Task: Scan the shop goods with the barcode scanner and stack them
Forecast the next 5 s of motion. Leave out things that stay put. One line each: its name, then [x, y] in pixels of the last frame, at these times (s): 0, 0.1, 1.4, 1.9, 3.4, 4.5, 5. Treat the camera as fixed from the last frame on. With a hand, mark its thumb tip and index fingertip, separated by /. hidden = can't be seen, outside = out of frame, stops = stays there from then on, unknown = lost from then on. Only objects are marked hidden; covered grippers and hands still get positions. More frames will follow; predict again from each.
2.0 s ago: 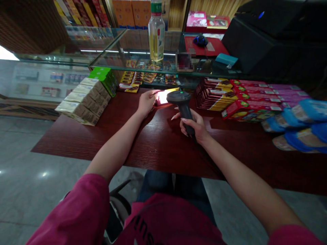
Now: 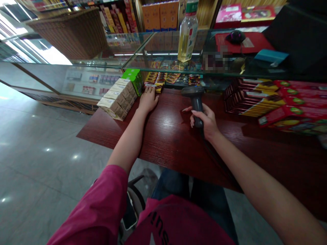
black handheld barcode scanner: [196, 101] [197, 101] [208, 108] [210, 107] [204, 103] [261, 107] [204, 105]
red and yellow flat snack pack: hidden hidden [190, 90] [188, 91] [153, 84] stops
red and yellow flat snack pack: hidden hidden hidden hidden hidden [214, 94] [187, 92]
left hand: [157, 97]/[155, 87] [157, 97]/[155, 86] [182, 93]/[182, 92] [181, 93]/[183, 93] [158, 96]/[157, 85] [198, 96]/[201, 93] [178, 92]/[181, 92]
right hand: [191, 110]/[193, 109] [192, 110]/[194, 109] [207, 120]/[205, 116] [207, 120]/[204, 114] [203, 111]/[199, 111] [247, 120]/[248, 115] [200, 116]/[201, 113]

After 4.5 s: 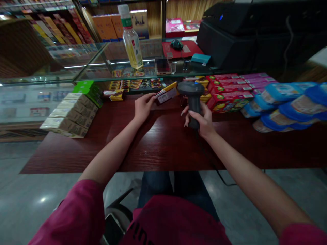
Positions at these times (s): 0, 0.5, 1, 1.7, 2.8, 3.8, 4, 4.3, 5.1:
black handheld barcode scanner: [193, 99] [156, 105] [158, 103] [159, 104] [166, 99] [220, 75] [180, 90] [161, 105] [162, 104]
red and yellow flat snack pack: [167, 93] [147, 96] [145, 93] [117, 93] [114, 91] stops
red and yellow flat snack pack: hidden hidden hidden hidden hidden [172, 94] [145, 96] [137, 97] [132, 91]
left hand: [155, 97]/[157, 95] [139, 97]/[141, 97] [135, 95]/[136, 94] [107, 101]/[111, 94] [120, 102]/[116, 90] [159, 99]/[162, 95] [136, 98]/[138, 96] [132, 98]/[135, 96] [126, 95]/[129, 92]
right hand: [186, 110]/[189, 106] [155, 116]/[157, 112] [155, 115]/[159, 111] [156, 114]/[159, 112] [162, 110]/[167, 106] [212, 81]/[206, 81] [180, 97]/[177, 98] [160, 111]/[162, 115] [161, 112]/[163, 114]

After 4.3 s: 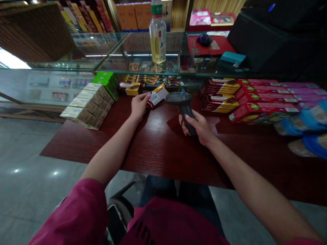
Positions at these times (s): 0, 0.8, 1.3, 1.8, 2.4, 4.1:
black handheld barcode scanner: [184, 108] [185, 107] [186, 107] [185, 108] [187, 107] [174, 104]
red and yellow flat snack pack: [158, 95] [154, 89] [132, 86] [130, 85] [127, 85] [125, 84]
left hand: [150, 94]/[152, 93] [144, 91]/[147, 88] [127, 92]/[131, 89] [135, 97]/[138, 86] [135, 99]/[136, 86] unknown
right hand: [183, 115]/[182, 118] [183, 116]/[184, 117] [183, 115]/[184, 118] [182, 116]/[183, 117] [186, 115]/[185, 116] [175, 111]/[169, 108]

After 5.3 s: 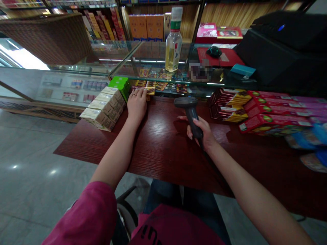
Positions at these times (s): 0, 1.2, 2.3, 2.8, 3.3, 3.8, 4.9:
black handheld barcode scanner: [190, 112] [255, 115] [212, 121] [216, 121] [184, 111] [183, 112] [252, 129]
red and yellow flat snack pack: hidden [233, 110] [188, 106] [180, 90] [144, 91] [141, 88] [142, 86]
left hand: [144, 98]/[147, 90] [215, 119]/[226, 107] [181, 107]/[183, 106] [168, 97]/[171, 93] [135, 98]/[140, 92] [145, 102]/[146, 90] [215, 121]/[226, 109]
right hand: [192, 119]/[186, 118] [253, 120]/[246, 119] [212, 130]/[206, 125] [215, 129]/[210, 127] [184, 117]/[179, 118] [184, 118]/[179, 119] [240, 137]/[242, 132]

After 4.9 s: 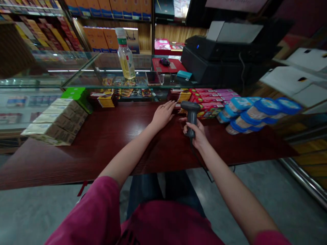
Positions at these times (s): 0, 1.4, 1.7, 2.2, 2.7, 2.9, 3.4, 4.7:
black handheld barcode scanner: [191, 115] [153, 110] [154, 110] [155, 110] [156, 109] [156, 109] [157, 108] [182, 116]
red and yellow flat snack pack: [178, 105] [141, 101] [141, 101] [127, 93] [106, 97] [102, 95] stops
left hand: [172, 115]/[177, 104] [134, 104]/[136, 103] [135, 105]/[137, 103] [119, 101]/[121, 96] [98, 102]/[102, 98] [98, 103]/[99, 93] [105, 106]/[104, 95] [151, 107]/[153, 105]
right hand: [185, 122]/[187, 119] [153, 119]/[154, 115] [152, 120]/[153, 116] [153, 118]/[155, 116] [154, 117]/[156, 116] [154, 116]/[155, 114] [155, 116]/[156, 114] [179, 123]/[179, 121]

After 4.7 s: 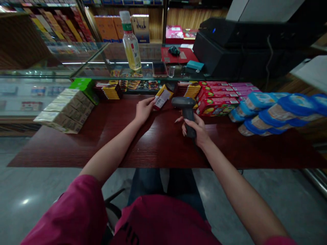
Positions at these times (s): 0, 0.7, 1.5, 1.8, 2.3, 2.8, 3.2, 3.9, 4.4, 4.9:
black handheld barcode scanner: [187, 112] [157, 105] [158, 104] [158, 104] [158, 105] [162, 101] [191, 102] [153, 102] [154, 100] [158, 99]
red and yellow flat snack pack: [162, 97] [144, 99] [110, 87] [106, 87] [104, 86] [103, 84] [104, 84] [104, 84] [104, 84] hidden
red and yellow flat snack pack: hidden hidden hidden hidden hidden hidden [183, 103] [145, 92] [145, 96] [113, 79]
left hand: [155, 101]/[158, 98] [138, 99]/[142, 99] [102, 93]/[108, 88] [100, 95]/[105, 88] [108, 98]/[107, 86] [117, 97]/[116, 83] [177, 109]/[182, 99] [138, 97]/[141, 97] [136, 98]/[140, 97] [103, 88]/[107, 82]
right hand: [182, 119]/[183, 116] [153, 112]/[155, 111] [154, 111]/[157, 111] [154, 111]/[158, 111] [154, 111]/[157, 110] [161, 107]/[162, 108] [180, 114]/[182, 105] [155, 111]/[157, 112] [154, 109]/[156, 109] [158, 107]/[161, 112]

